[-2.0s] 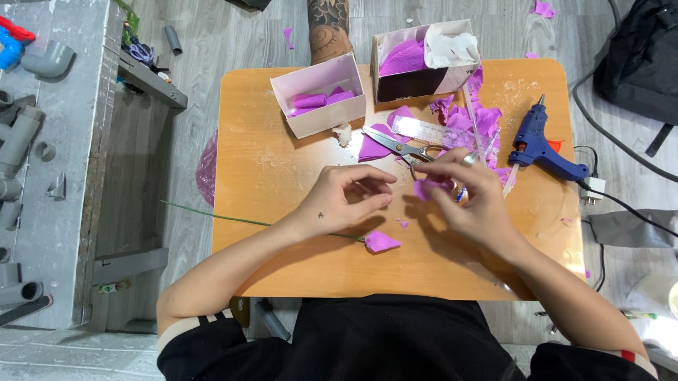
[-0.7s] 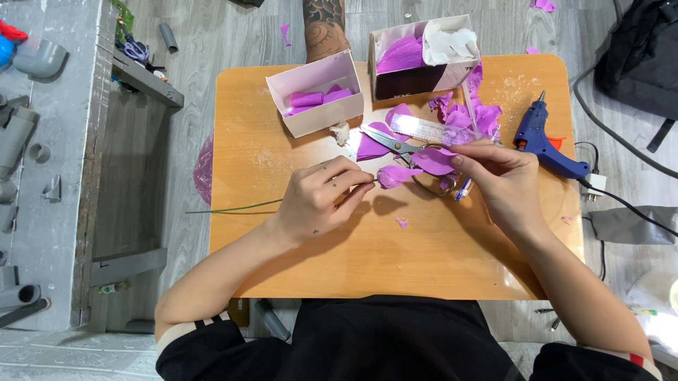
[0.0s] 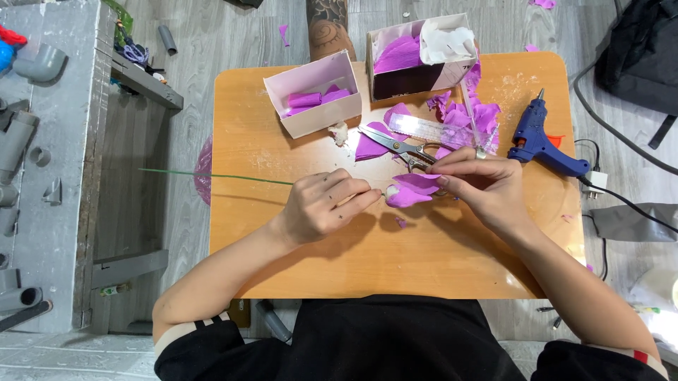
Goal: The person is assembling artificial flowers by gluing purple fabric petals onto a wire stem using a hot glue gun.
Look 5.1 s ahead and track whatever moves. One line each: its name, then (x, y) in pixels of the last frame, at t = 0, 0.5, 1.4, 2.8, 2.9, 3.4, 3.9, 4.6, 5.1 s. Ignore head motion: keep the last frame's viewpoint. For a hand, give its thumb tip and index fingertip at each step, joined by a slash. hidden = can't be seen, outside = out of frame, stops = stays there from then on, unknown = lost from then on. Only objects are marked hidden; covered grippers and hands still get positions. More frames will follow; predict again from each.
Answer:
purple petal: (417, 184) (418, 192) (419, 194) (418, 195) (418, 195) (419, 198) (418, 199) hidden hidden
right hand: (434, 180)/(433, 169) (427, 190)/(426, 183) (437, 187)/(430, 186) (437, 188)/(429, 192) (438, 188)/(429, 191) (443, 186)/(432, 189) (444, 186)/(429, 189) (470, 188)/(411, 179) (452, 185)/(420, 165)

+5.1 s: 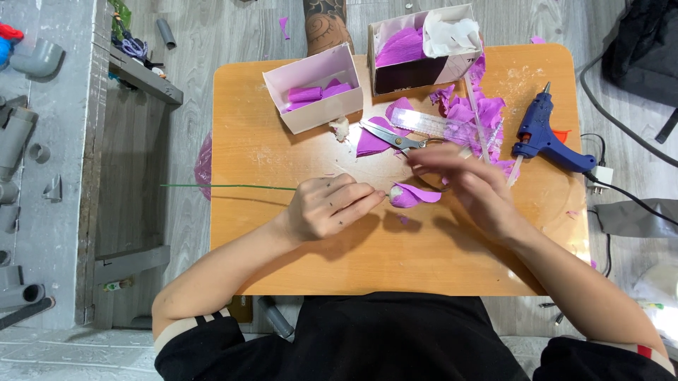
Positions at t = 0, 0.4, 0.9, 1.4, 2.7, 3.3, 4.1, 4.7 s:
left hand: (376, 196)/(383, 196) (373, 197)/(381, 194) (380, 199)/(385, 199) (385, 202)/(387, 201) (383, 200)/(384, 201) (388, 189)/(387, 195) (385, 188)/(390, 194) (385, 189)/(399, 194)
right hand: (456, 182)/(424, 162) (456, 167)/(470, 138) (404, 230)/(409, 179) (404, 212)/(408, 189) (407, 228)/(418, 176) (402, 210)/(405, 175) (402, 209)/(407, 180) (405, 207)/(410, 182)

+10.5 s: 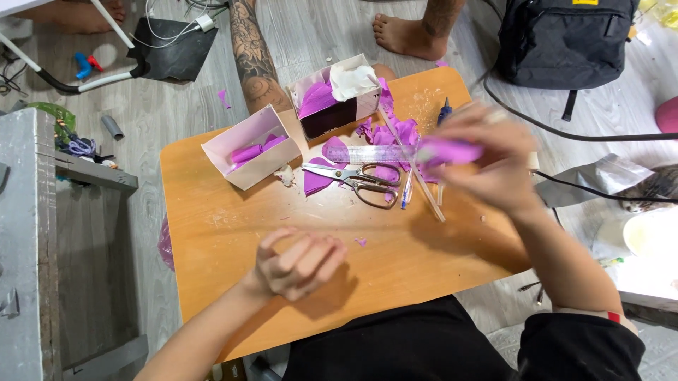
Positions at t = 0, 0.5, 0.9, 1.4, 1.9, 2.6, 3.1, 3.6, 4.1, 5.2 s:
purple flower bud on green wire stem: (432, 152) (498, 87) (539, 45) (581, 3) (565, 13) (559, 12) (559, 12) (553, 13) (554, 17) hidden
left hand: (334, 233)/(342, 245) (356, 235)/(353, 220) (351, 229)/(357, 222) (346, 224)/(349, 216) (339, 220)/(343, 213) (344, 216)/(343, 214) (325, 204)/(323, 197) (293, 187)/(289, 164) stops

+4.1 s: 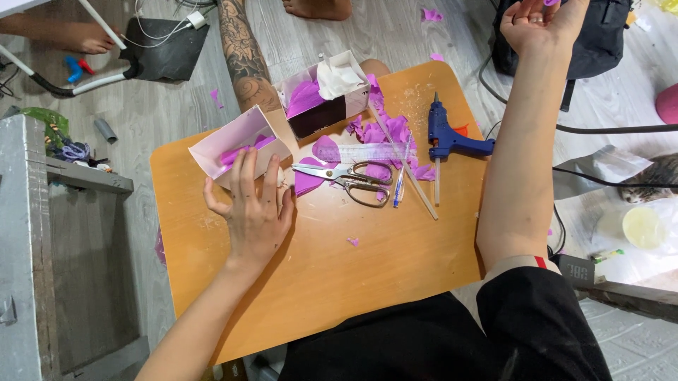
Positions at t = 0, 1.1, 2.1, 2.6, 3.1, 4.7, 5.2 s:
right hand: outside outside outside outside/(590, 1) outside outside outside/(446, 13)

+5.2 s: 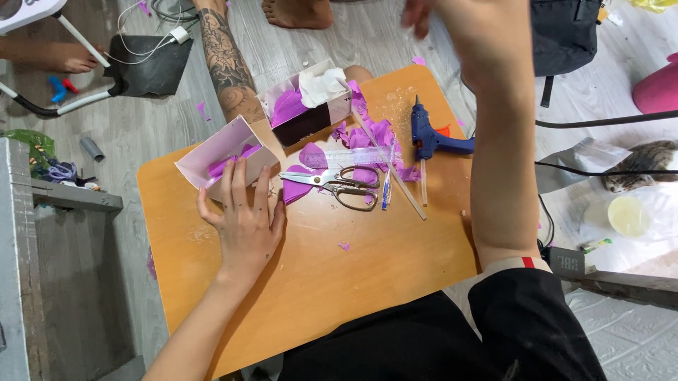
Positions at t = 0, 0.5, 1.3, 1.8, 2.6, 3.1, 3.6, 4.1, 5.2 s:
open white cardboard box of curled petals: (227, 158) (227, 158) (225, 160) (224, 173) (236, 174) (236, 173) (232, 173) (230, 173) (212, 173)
left hand: (275, 195)/(266, 168) (274, 192)/(262, 170) (255, 195)/(251, 167) (237, 197)/(240, 184) (253, 197)/(253, 191) (256, 197)/(251, 183) (246, 194)/(254, 186) (245, 194)/(252, 185) (288, 217)/(291, 207)
right hand: (429, 4)/(411, 20) (310, 247)/(308, 253) (336, 317)/(350, 302) (337, 321)/(349, 302) (331, 324)/(346, 300) stops

